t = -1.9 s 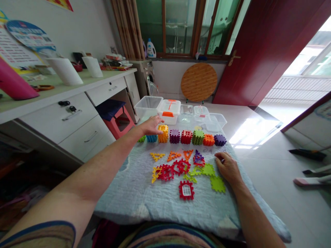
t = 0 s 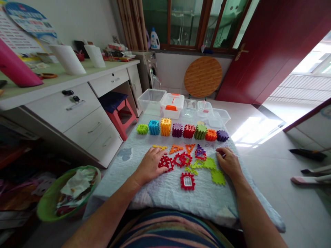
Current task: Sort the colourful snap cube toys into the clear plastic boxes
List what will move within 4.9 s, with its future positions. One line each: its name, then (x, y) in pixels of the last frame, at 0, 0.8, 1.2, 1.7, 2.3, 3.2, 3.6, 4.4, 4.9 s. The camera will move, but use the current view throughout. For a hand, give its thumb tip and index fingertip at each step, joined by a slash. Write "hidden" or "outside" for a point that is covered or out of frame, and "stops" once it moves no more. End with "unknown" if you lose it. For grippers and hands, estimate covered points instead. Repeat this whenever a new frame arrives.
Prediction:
red square window tile: (167, 163) (162, 164) (162, 164) (163, 165) (163, 165) (161, 165) (181, 142) (189, 125) (189, 125)
left hand: (167, 168)/(168, 156) (160, 171)/(165, 155) (162, 170)/(167, 157) (162, 171)/(167, 163) (159, 169)/(164, 163) (150, 142)/(150, 140) (149, 143)/(150, 141) stops
right hand: (218, 153)/(215, 152) (218, 154)/(215, 152) (218, 154)/(215, 152) (217, 153)/(215, 152) (218, 154)/(216, 152) (160, 173)/(163, 162) (180, 150)/(180, 140) (190, 134)/(190, 125) (190, 132)/(190, 127)

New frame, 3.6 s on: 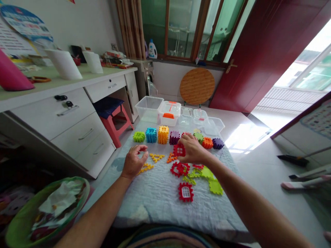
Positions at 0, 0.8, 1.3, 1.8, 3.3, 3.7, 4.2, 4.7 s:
red square window tile: (179, 150) (187, 133) stops
red square frame tile: (177, 169) (177, 169) (177, 169) (177, 169) (171, 171) (164, 181) (166, 180) (174, 173)
red square frame tile: (184, 168) (184, 168) (184, 168) (184, 168) (171, 164) (161, 175) stops
left hand: (147, 152)/(147, 149) (148, 154)/(147, 149) (148, 154)/(148, 149) (148, 154)/(148, 150) (149, 155)/(149, 152) (148, 155)/(150, 152) (158, 164)/(159, 156) (164, 180)/(166, 165)
right hand: (178, 158)/(179, 148) (187, 141)/(187, 133) (187, 140)/(187, 135) (185, 166)/(183, 158) (173, 167)/(168, 160) (170, 175)/(167, 166) (167, 185)/(163, 172) (179, 180)/(173, 159)

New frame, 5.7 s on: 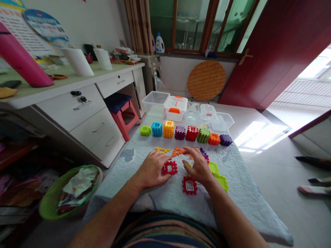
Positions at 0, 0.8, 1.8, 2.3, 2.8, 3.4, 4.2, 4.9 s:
red square frame tile: (171, 167) (172, 167) (194, 126) stops
red square frame tile: (167, 169) (171, 168) (194, 128) (195, 128) (195, 128) hidden hidden hidden
red tile with white window: (189, 185) (189, 185) (189, 185) (189, 185) (189, 185) (190, 185) (181, 168) (179, 166)
red square frame tile: (206, 161) (206, 161) (206, 161) (206, 161) (206, 161) (204, 158) (203, 156) (196, 156)
purple triangle tile: (204, 154) (204, 154) (204, 154) (204, 154) (204, 154) (202, 152) (188, 156) (188, 156)
left hand: (171, 175)/(172, 161) (173, 177)/(172, 164) (192, 133)/(193, 126) (193, 132)/(193, 127) (194, 133)/(197, 122) (190, 200)/(193, 182) (179, 164)/(180, 158) (180, 172)/(182, 158)
right hand: (185, 161)/(182, 149) (195, 154)/(193, 146) (215, 144)/(215, 140) (215, 144)/(215, 141) (210, 147)/(209, 145) (203, 151)/(203, 145) (202, 161)/(200, 148) (193, 155)/(191, 150)

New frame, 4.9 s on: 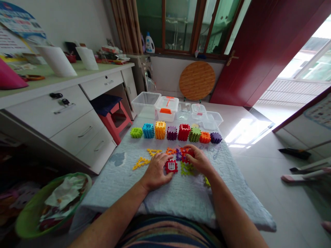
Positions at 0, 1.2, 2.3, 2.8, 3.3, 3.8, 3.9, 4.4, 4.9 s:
red tile with white window: (171, 166) (172, 166) (173, 166) (173, 166) (181, 142) (186, 126) stops
red square frame tile: (187, 155) (172, 166) (173, 165) (173, 165) (181, 141) (186, 125) stops
left hand: (172, 172)/(173, 158) (176, 175)/(172, 152) (173, 172)/(174, 165) (173, 172)/(174, 165) (182, 149)/(181, 140) (186, 130)/(183, 126) (186, 130)/(183, 126) (184, 133)/(185, 132) (178, 159)/(177, 153)
right hand: (185, 155)/(183, 150) (175, 167)/(172, 153) (207, 150)/(205, 149) (207, 150)/(205, 149) (207, 151)/(205, 149) (207, 150)/(205, 149) (207, 150)/(205, 149) (207, 151)/(205, 149) (202, 163)/(202, 159)

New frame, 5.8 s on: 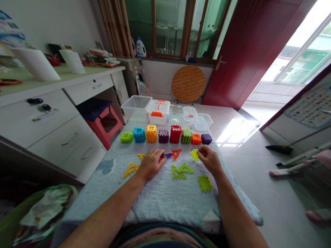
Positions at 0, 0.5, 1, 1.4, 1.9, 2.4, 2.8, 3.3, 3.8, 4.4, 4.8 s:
lime green square tile: (195, 155) (193, 161) (194, 159) (194, 159) (194, 159) (194, 159) (194, 159) (194, 159) (194, 160) (187, 158) (174, 164)
lime green square tile: (205, 183) (205, 183) (205, 183) (204, 183) (201, 177) (199, 171) (198, 172) (194, 157) (194, 158) (187, 157) (173, 163)
left hand: (166, 158)/(166, 152) (165, 161)/(168, 159) (167, 162)/(172, 156) (175, 164)/(178, 159) (168, 160)/(168, 161) (166, 160)/(167, 161) (166, 160)/(167, 161) (166, 160)/(167, 162) (166, 160)/(168, 161) (171, 164)/(171, 156) (174, 171)/(174, 157)
right hand: (198, 153)/(199, 154) (194, 159)/(193, 159) (193, 162)/(191, 153) (209, 182)/(205, 178) (208, 174)/(202, 172) (205, 175)/(201, 173) (203, 179)/(196, 168) (197, 163)/(194, 154) (197, 164)/(192, 153) (189, 163)/(188, 155) (175, 170)/(172, 158)

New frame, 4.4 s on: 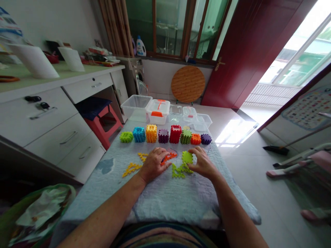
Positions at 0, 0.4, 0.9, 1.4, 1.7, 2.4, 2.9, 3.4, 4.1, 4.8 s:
lime green square tile: (187, 158) (174, 163) (171, 164) (171, 164) (170, 164) (121, 134) (125, 133) stops
lime green square tile: (187, 156) (174, 162) (171, 163) (171, 163) (170, 162) (121, 133) (125, 131) stops
orange triangle tile: (165, 161) hidden hidden hidden hidden (156, 165) (156, 165) (156, 165) (158, 165) (167, 167)
left hand: (171, 163)/(171, 155) (174, 170)/(174, 157) (175, 172)/(174, 158) (174, 172)/(174, 157) (172, 170)/(173, 157) (125, 140)/(123, 130) (123, 139)/(128, 130) (127, 137)/(128, 125) (153, 174)/(158, 165) (160, 168)/(169, 163)
right hand: (189, 163)/(188, 154) (175, 169)/(173, 157) (175, 170)/(172, 157) (175, 170)/(172, 157) (175, 169)/(173, 156) (191, 154)/(189, 150) (190, 155)/(188, 151) (190, 155)/(188, 152) (183, 158)/(179, 158) (183, 154)/(182, 155)

